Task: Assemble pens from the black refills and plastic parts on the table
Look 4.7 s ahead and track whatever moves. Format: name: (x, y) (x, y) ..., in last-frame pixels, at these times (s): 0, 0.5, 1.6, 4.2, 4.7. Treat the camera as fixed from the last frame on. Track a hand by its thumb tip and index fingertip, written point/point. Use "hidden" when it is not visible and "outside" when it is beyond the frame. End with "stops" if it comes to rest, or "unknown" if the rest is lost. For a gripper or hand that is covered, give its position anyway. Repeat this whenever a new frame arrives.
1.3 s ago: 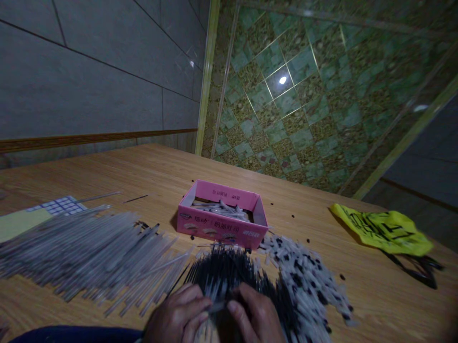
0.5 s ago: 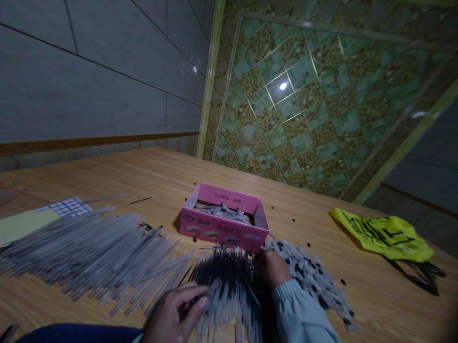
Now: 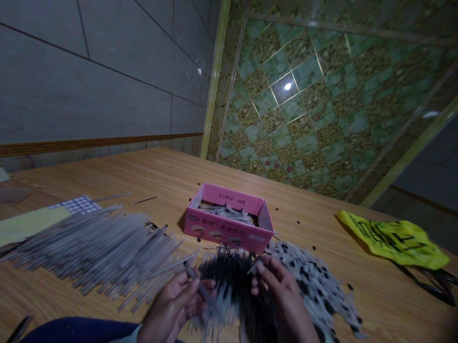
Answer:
translucent pen barrel: (200, 287) (198, 280) (204, 286) (205, 296) (246, 214)
translucent pen cap: (255, 267) (235, 292) (231, 301) (228, 320) hidden
left hand: (201, 277)/(201, 277) (195, 271)/(192, 270) (203, 276)/(194, 275) (205, 281)/(203, 283) (163, 279)/(179, 259)
right hand: (258, 264)/(254, 260) (243, 297)/(243, 294) (232, 305)/(235, 303) (229, 323)/(245, 320) (258, 218)/(259, 216)

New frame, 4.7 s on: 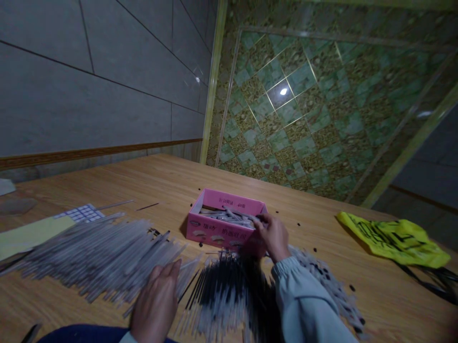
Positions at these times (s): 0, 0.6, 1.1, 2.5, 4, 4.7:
translucent pen barrel: hidden hidden (228, 279) (206, 265) (213, 291) (213, 292)
left hand: (167, 285)/(182, 264) (175, 278)/(186, 270) (234, 277)/(231, 278) (205, 257)/(207, 257) (216, 276)/(219, 282) (216, 275)/(219, 283)
right hand: (258, 221)/(258, 219) (272, 267)/(269, 268) (266, 270)/(262, 267) unknown

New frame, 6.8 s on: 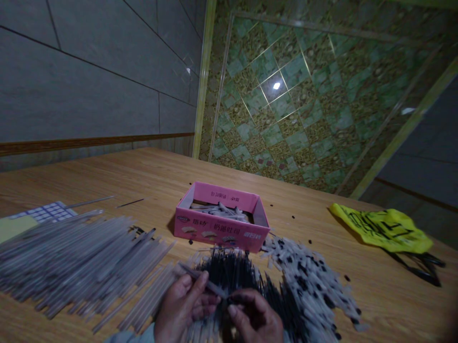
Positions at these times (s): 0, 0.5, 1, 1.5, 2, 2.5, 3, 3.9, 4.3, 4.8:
translucent pen barrel: (203, 280) (203, 283) (204, 285) (205, 286) (207, 286) (207, 287) (207, 287) (208, 287) (206, 286) (207, 292)
small black end plug: hidden (229, 301) (230, 303) (232, 304) (234, 303) hidden hidden hidden (213, 322) (203, 335)
left hand: (211, 274)/(207, 283) (212, 273)/(207, 281) (214, 276)/(206, 283) (216, 280)/(206, 286) (215, 278)/(207, 284) (216, 280)/(208, 285) (215, 280)/(207, 284) (214, 280)/(212, 286) (208, 273)/(214, 282) (210, 278)/(216, 290)

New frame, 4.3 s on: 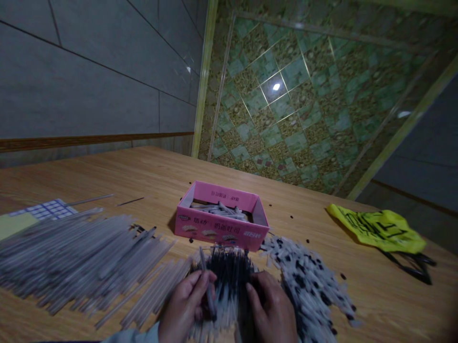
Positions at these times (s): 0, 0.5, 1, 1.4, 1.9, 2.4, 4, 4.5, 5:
translucent pen barrel: (207, 283) (209, 288) (211, 289) (210, 290) (213, 294) (227, 303) (224, 307) (256, 223) hidden
small black end plug: (214, 317) (205, 329) (205, 336) (204, 336) hidden hidden hidden hidden hidden
translucent pen cap: hidden hidden hidden hidden hidden (251, 275) (240, 294) hidden hidden
left hand: (210, 270)/(215, 279) (212, 274)/(217, 287) (215, 278)/(220, 291) (214, 279)/(220, 293) (219, 282)/(223, 298) (229, 298)/(231, 325) (222, 311)/(230, 319) (184, 270)/(184, 268) (177, 268)/(179, 271)
right hand: (251, 284)/(248, 283) (269, 268)/(265, 269) (265, 269)/(261, 268) (268, 279)/(259, 265) (268, 270)/(263, 265) (258, 274)/(254, 268) (245, 285)/(246, 288) (277, 230)/(276, 227) (259, 219)/(257, 213)

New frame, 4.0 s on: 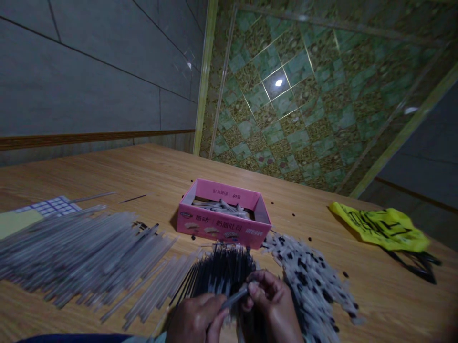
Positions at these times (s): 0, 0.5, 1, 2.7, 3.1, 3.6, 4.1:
translucent pen barrel: (226, 304) (258, 221) hidden hidden hidden hidden hidden
translucent pen barrel: hidden hidden hidden (186, 247) (216, 284) (213, 280) (211, 278)
left hand: (224, 307)/(232, 315) (187, 267)/(187, 265) (179, 265)/(182, 267) (193, 246)/(193, 249) (221, 276)/(213, 279) stops
right hand: (248, 282)/(249, 285) (280, 228)/(279, 224) (261, 216)/(259, 211) unknown

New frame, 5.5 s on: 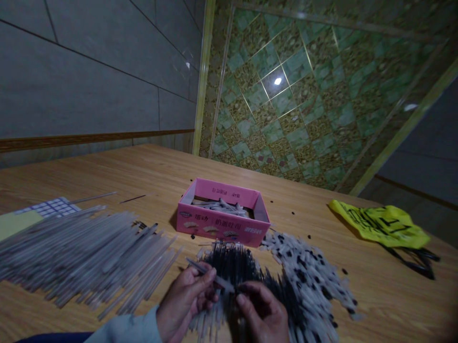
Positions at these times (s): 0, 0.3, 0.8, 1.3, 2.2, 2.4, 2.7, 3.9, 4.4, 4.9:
translucent pen barrel: (210, 275) (209, 275) (210, 278) (211, 279) (213, 281) (212, 277) (213, 281) (224, 298) (230, 296) (232, 295)
small black end plug: (238, 290) (237, 291) (238, 294) (240, 294) (230, 301) (228, 303) (222, 313) hidden hidden hidden
left hand: (215, 270)/(209, 274) (216, 269)/(209, 272) (219, 274)/(210, 278) (221, 276)/(212, 282) (221, 277)/(213, 281) (218, 273)/(215, 275) (218, 272)/(221, 274) (227, 292)/(236, 307) (225, 290)/(233, 308) (227, 293)/(232, 311)
right hand: (241, 296)/(241, 291) (239, 298)/(239, 294) (239, 299)/(239, 299) (243, 296)/(239, 314) (240, 302)/(240, 321) (257, 274)/(254, 287) (262, 260)/(258, 261) (262, 270)/(259, 271) (264, 273)/(259, 273) (258, 280)/(254, 280)

